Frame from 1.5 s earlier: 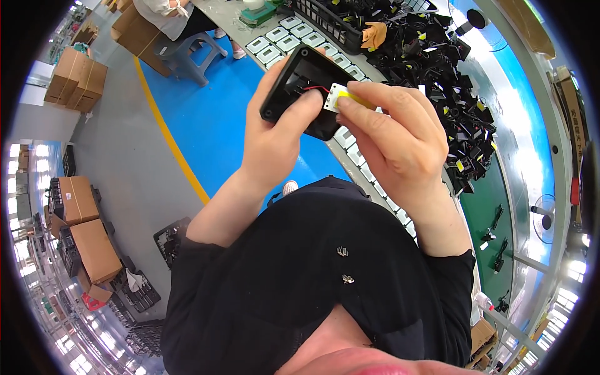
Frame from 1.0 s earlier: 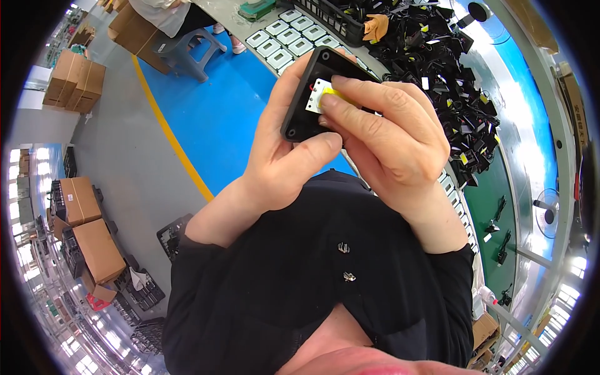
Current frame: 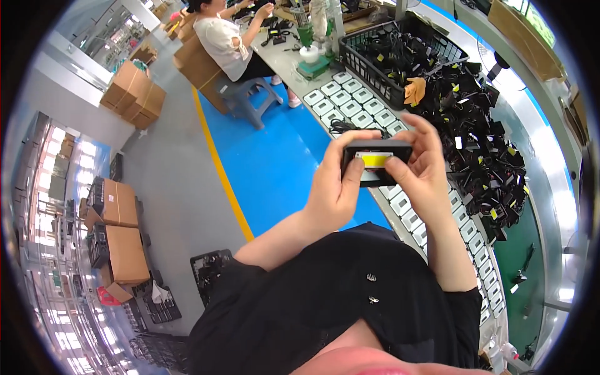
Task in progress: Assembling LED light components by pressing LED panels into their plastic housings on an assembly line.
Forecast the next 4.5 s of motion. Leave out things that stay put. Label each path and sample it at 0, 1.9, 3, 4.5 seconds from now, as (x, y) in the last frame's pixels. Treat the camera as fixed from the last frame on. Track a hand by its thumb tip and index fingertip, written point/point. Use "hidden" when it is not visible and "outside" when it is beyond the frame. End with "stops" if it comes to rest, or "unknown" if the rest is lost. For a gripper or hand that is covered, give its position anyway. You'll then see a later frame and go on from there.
black lamp housing with wired LED panel: (520, 277) (523, 269) (552, 227) (262, 150)
right hand: (389, 158)/(395, 131) (508, 267)/(511, 270) (547, 231)/(551, 224) (372, 160)/(364, 149)

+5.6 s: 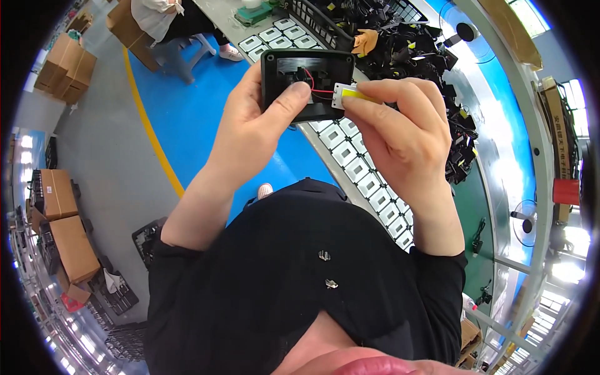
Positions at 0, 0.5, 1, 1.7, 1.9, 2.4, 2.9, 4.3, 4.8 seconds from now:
black lamp housing with wired LED panel: (307, 86) (301, 96) (303, 102) (310, 118) (308, 116) (289, 106) (295, 110) hidden hidden
black lamp housing with wired LED panel: (476, 246) (476, 246) (476, 246) (476, 246) (476, 246) (476, 246) (476, 246) (476, 246) (472, 228)
left hand: (301, 83)/(305, 68) (298, 89)/(297, 77) (294, 109)/(295, 86) (301, 148)/(311, 98) (291, 145)/(305, 91) (268, 107)/(272, 71) (285, 101)/(280, 86) (281, 140)/(288, 128) (375, 190)/(373, 174)
right hand: (366, 114)/(359, 101) (350, 123)/(339, 107) (346, 128)/(334, 112) (328, 145)/(312, 124) (327, 140)/(308, 120) (334, 103)/(351, 51) (297, 106)/(293, 108) (430, 187)/(429, 184) (467, 224)/(470, 228)

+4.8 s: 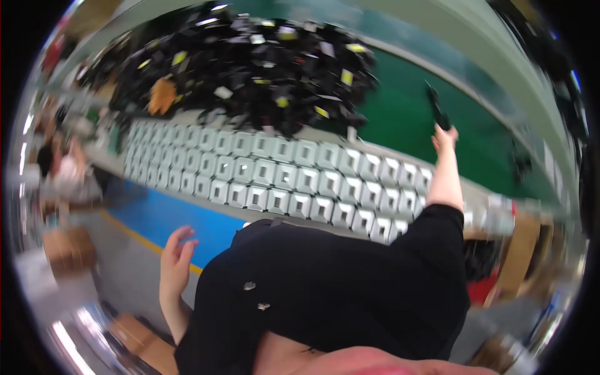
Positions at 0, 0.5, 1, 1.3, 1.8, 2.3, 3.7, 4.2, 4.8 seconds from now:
black lamp housing with wired LED panel: (442, 122) (446, 120) (323, 117) (92, 276) (77, 286) (74, 288) (78, 307) stops
left hand: (191, 245)/(189, 229) (207, 230)/(204, 218) (176, 228)/(176, 211) (105, 239)/(115, 208) (104, 257)/(100, 234) (104, 261)/(90, 241) (105, 275)/(92, 254) (109, 282)/(93, 256) (109, 285)/(96, 261)
right hand: (434, 123)/(443, 122) (443, 119)/(444, 121) (361, 105)/(367, 105) (142, 211)/(139, 207) (109, 256)/(102, 247) (111, 258)/(101, 243) (109, 269)/(97, 271) (109, 270)/(96, 274) (112, 274)/(100, 276)

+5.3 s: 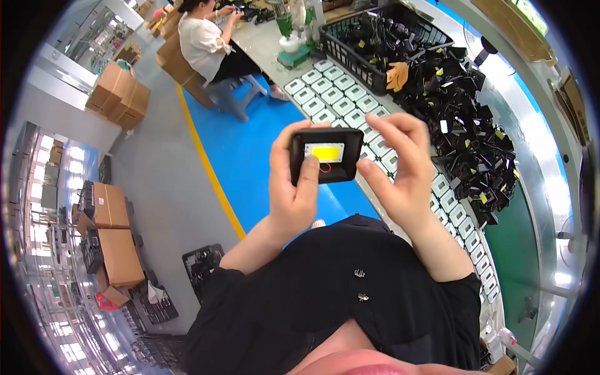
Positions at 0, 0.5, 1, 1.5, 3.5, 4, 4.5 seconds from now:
black lamp housing with wired LED panel: (326, 156) (351, 154) (322, 138) (314, 127) hidden hidden hidden
black lamp housing with wired LED panel: hidden hidden hidden hidden (554, 212) (445, 166) (311, 166)
black lamp housing with wired LED panel: hidden hidden hidden hidden (524, 251) (386, 196) (292, 211)
left hand: (315, 159)/(308, 122) (345, 153)/(342, 132) (318, 136)/(307, 124) (262, 162)/(264, 137) (427, 187)/(434, 176) (411, 162)/(428, 126) (286, 146)/(314, 127)
right hand: (358, 171)/(361, 135) (355, 153)/(351, 151) (325, 128)/(322, 133) (319, 122)/(320, 128) (563, 215)/(559, 210) (467, 144)/(458, 130) (301, 130)/(285, 114)

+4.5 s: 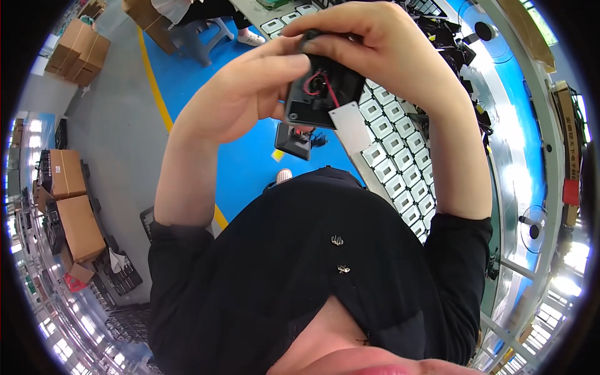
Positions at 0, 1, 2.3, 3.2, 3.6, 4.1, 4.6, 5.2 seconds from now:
black lamp housing with wired LED panel: (324, 86) (339, 54) (367, 71) (372, 82) (378, 89) (371, 81) (387, 89) (370, 75)
black lamp housing with wired LED panel: (294, 141) (339, 113) (356, 130) (367, 142) (382, 121) (376, 134) (394, 122) (386, 139)
left hand: (303, 54)/(328, 46) (341, 80)/(329, 22) (362, 89)/(363, 28) (364, 80)/(363, 28) (370, 86)/(365, 34) (368, 83)/(365, 35) (387, 90)/(389, 62) (350, 54)/(356, 19)
right hand: (321, 42)/(301, 24) (390, 97)/(390, 93) (382, 99)/(391, 75) (381, 118)/(384, 86) (386, 93)/(380, 60) (385, 85)/(378, 71) (403, 86)/(390, 80) (415, 99)/(402, 77)

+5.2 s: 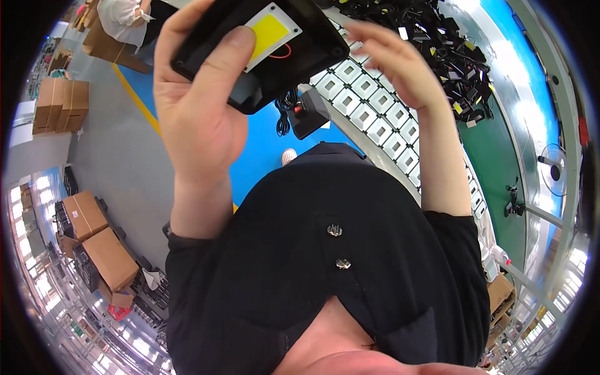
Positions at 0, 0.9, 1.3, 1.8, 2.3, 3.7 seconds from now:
black lamp housing with wired LED panel: (260, 49) (144, 94) (221, 146) (239, 104) (233, 138) (84, 147)
black lamp housing with wired LED panel: (308, 113) (297, 66) (310, 25) (280, 44) (270, 57) (253, 93)
left hand: (220, 41)/(217, 0) (85, 98)/(115, 69) (208, 113)/(215, 78) (263, 97)/(247, 68) (229, 117)/(243, 101) (42, 168)/(49, 124)
right hand: (367, 49)/(349, 28) (314, 82)/(307, 53) (327, 56)/(325, 15) (299, 86)/(275, 48) (322, 53)/(261, 13) (273, 97)/(242, 86)

